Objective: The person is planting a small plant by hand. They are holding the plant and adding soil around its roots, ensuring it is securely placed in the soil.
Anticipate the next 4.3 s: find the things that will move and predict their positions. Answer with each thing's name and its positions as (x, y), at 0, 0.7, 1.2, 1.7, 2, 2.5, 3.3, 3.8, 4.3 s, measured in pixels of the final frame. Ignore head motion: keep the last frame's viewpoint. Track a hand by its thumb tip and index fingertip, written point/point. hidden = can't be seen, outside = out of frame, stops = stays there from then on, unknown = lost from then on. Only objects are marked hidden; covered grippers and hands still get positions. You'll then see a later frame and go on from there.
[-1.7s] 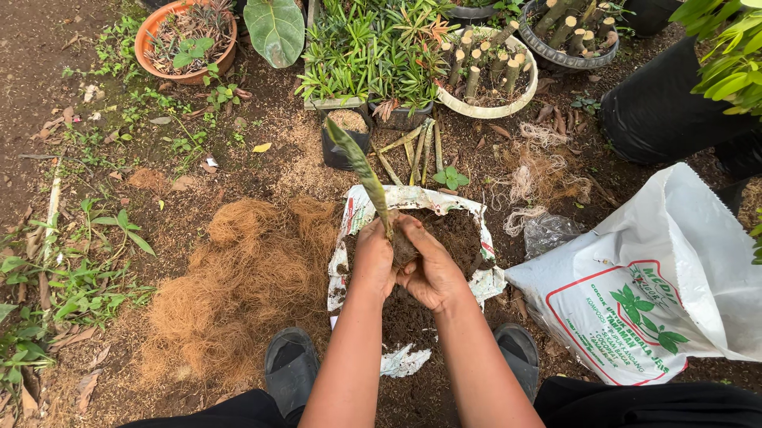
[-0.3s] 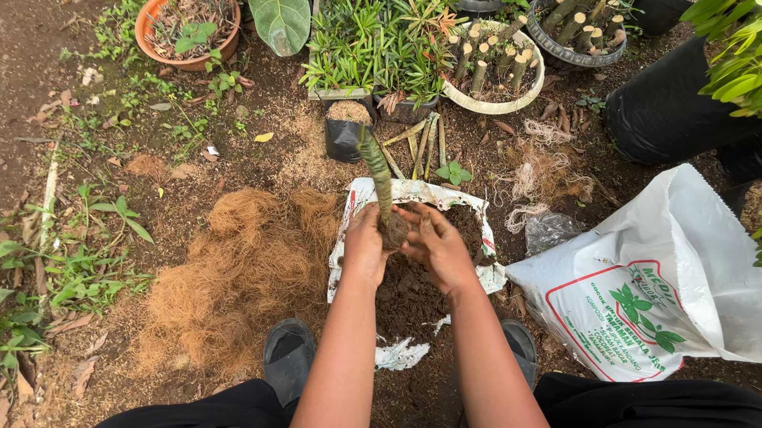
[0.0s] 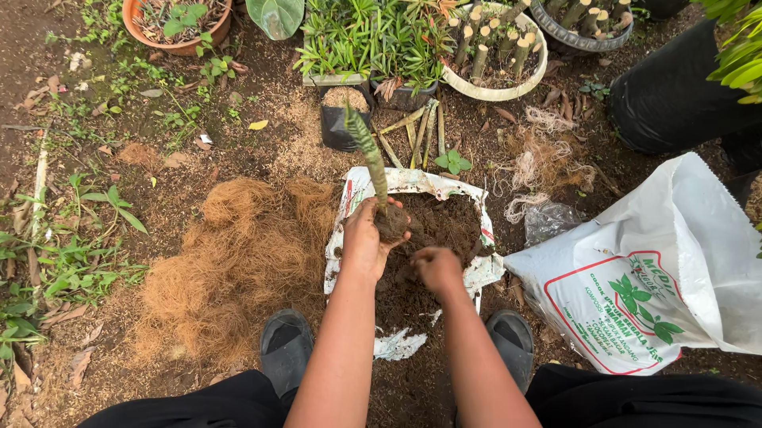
snake plant with soil root ball: (388, 216) (384, 206) (377, 190) (399, 200) (408, 198) (414, 208) (422, 225) (396, 210) (406, 208)
left hand: (371, 200)/(388, 202) (363, 195)/(379, 194) (357, 192)/(361, 171) (385, 204)/(390, 184) (406, 202)/(400, 183) (405, 205)/(407, 193) (409, 220)/(415, 213) (379, 194)/(388, 193) (392, 192)/(398, 181)
right hand: (415, 258)/(410, 256) (400, 281)/(401, 274) (432, 215)/(424, 199) (421, 206)/(421, 193) (417, 207)/(424, 192) (423, 214)/(431, 203) (450, 241)/(445, 221) (428, 246)/(423, 247) (426, 200)/(413, 177)

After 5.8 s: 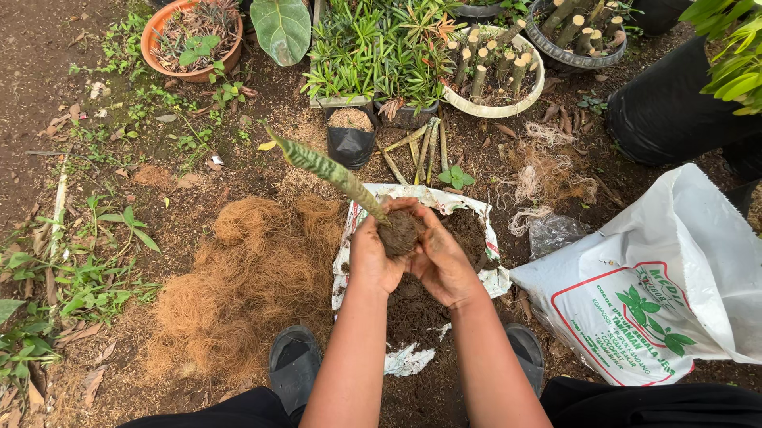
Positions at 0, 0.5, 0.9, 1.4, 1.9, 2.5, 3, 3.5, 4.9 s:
snake plant with soil root ball: (395, 229) (400, 231) (409, 242) (405, 236) (411, 230) (392, 240) (393, 243) (401, 239) (415, 246)
left hand: (379, 205)/(405, 202) (388, 206)/(407, 199) (404, 208)/(426, 207) (392, 212)/(414, 212) (396, 219)/(405, 211) (373, 210)/(392, 213) (388, 212)/(397, 212) (387, 216)/(402, 220) (403, 223)/(407, 210)
right hand: (431, 233)/(405, 203) (410, 235)/(409, 203) (420, 220)/(412, 217) (413, 231)/(409, 211) (407, 236)/(414, 208) (403, 232)/(401, 211) (403, 227)/(396, 215) (426, 216)/(405, 210) (425, 222)/(413, 231)

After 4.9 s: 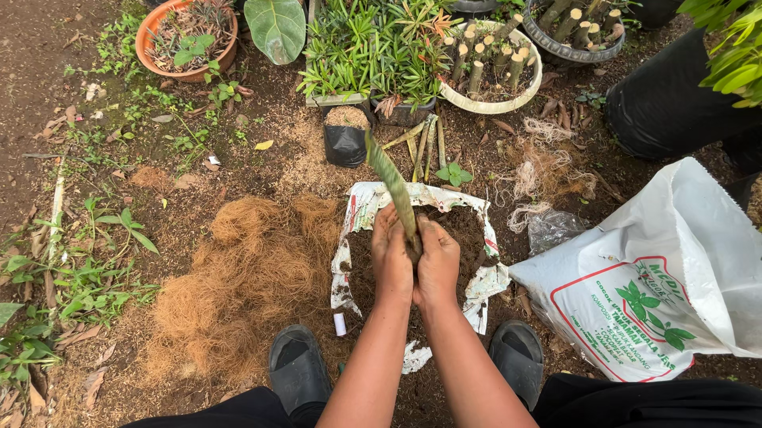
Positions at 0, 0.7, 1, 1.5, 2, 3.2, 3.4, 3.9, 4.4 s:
snake plant with soil root ball: (413, 244) (407, 238) (397, 236) (404, 227) (390, 210) (420, 220) (414, 221) (421, 230) (408, 230)
left hand: (401, 221)/(405, 208) (387, 221)/(409, 227) (375, 219)/(394, 224) (383, 218)/(399, 211) (368, 208)/(382, 194) (408, 214)/(411, 203) (390, 205)/(407, 202) (424, 226)/(420, 213) (417, 225)/(410, 214)
right hand: (423, 220)/(411, 229) (452, 213)/(431, 220) (417, 272)/(415, 268) (417, 287)/(412, 278) (438, 238)/(432, 226) (448, 218)/(447, 213) (449, 227)/(444, 213) (439, 231)/(439, 222) (455, 205)/(455, 192)

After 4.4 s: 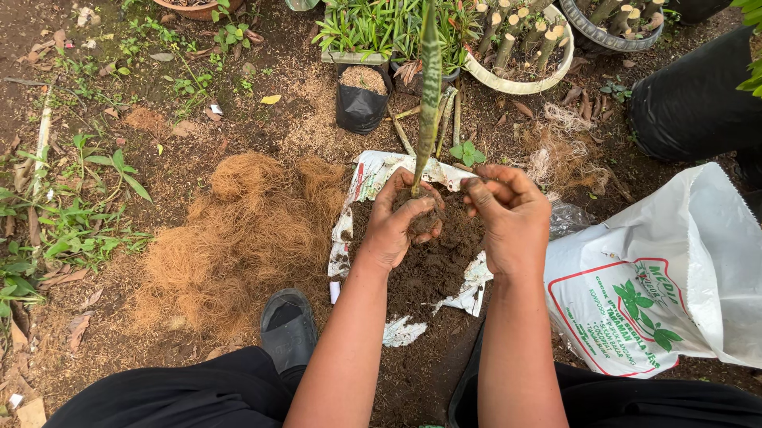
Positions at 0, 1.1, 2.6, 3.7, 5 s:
snake plant with soil root ball: (418, 206) (429, 215) (426, 211) (435, 221) (423, 229)
left hand: (429, 201)/(422, 189) (422, 183)/(431, 178) (410, 184)/(422, 174) (423, 185)/(434, 206) (410, 186)/(433, 204)
right hand: (470, 185)/(472, 171) (442, 199)/(434, 170) (411, 225)/(428, 175) (444, 194)/(423, 204) (418, 198)/(412, 210)

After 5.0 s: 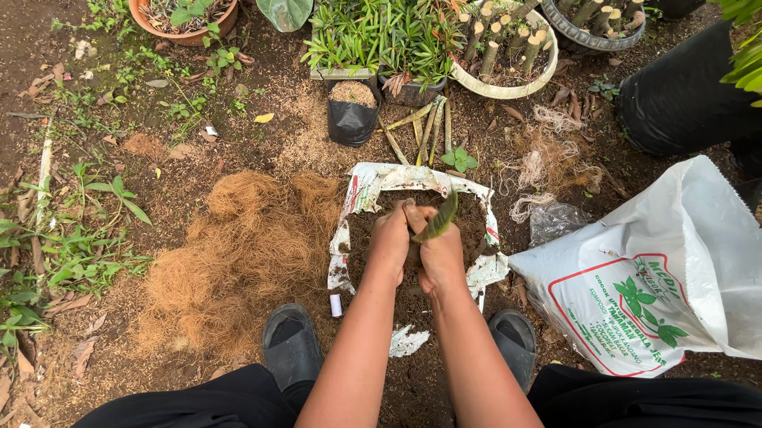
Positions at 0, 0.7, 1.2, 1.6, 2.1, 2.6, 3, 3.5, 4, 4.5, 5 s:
snake plant with soil root ball: (419, 238) (414, 236) (415, 232) (431, 224) (416, 224) (427, 227) (425, 233) (425, 228) (414, 225) stops
left hand: (404, 195)/(428, 212) (380, 197)/(408, 207) (389, 199)/(420, 195) (410, 198)/(436, 199) (397, 201)/(408, 191) (410, 205)/(422, 206) (401, 200)/(406, 193) (426, 199)/(423, 187) (408, 197)/(400, 181) (416, 203)/(410, 178) (408, 206)/(407, 182)
right hand: (412, 207)/(408, 219) (445, 206)/(412, 210) (430, 208)/(414, 211) (445, 210)/(434, 208) (427, 211)/(412, 212) (442, 212)/(427, 207) (440, 212)/(421, 220) (438, 213)/(419, 210) (426, 204)/(404, 200) (430, 211)/(412, 192) (417, 215)/(410, 193)

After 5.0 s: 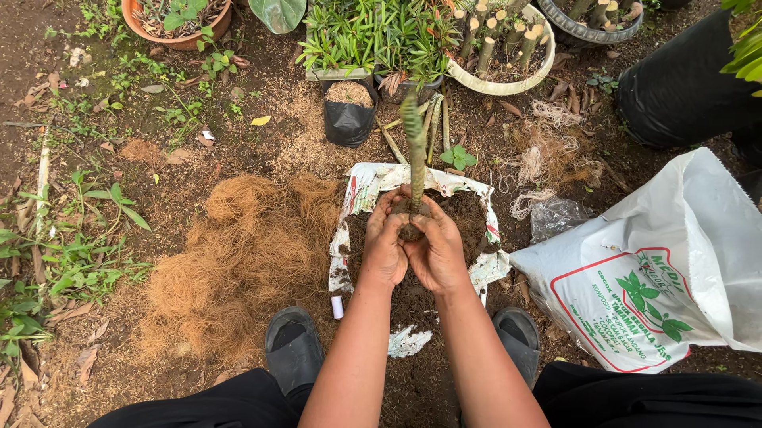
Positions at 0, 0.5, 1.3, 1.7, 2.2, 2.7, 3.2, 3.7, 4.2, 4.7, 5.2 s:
snake plant with soil root ball: (412, 221) (413, 226) (413, 228) (417, 234) (399, 236) (392, 235) (394, 229) (396, 211) (412, 209) stops
left hand: (407, 206)/(405, 182) (411, 194)/(411, 191) (387, 193)/(405, 186) (399, 205)/(416, 220) (378, 203)/(412, 213) (371, 213)/(400, 215) (373, 205)/(390, 201) (381, 197)/(397, 180) (394, 196)/(411, 183) (428, 217)/(420, 192) (421, 212)/(414, 198)
right hand: (416, 215)/(408, 193) (423, 207)/(407, 200) (420, 212)/(405, 211) (430, 214)/(409, 218) (458, 202)/(445, 208) (458, 256)/(457, 238) (456, 237)/(460, 234) (457, 200)/(455, 186) (435, 210)/(439, 187) (430, 213)/(429, 199) (431, 206)/(436, 195)

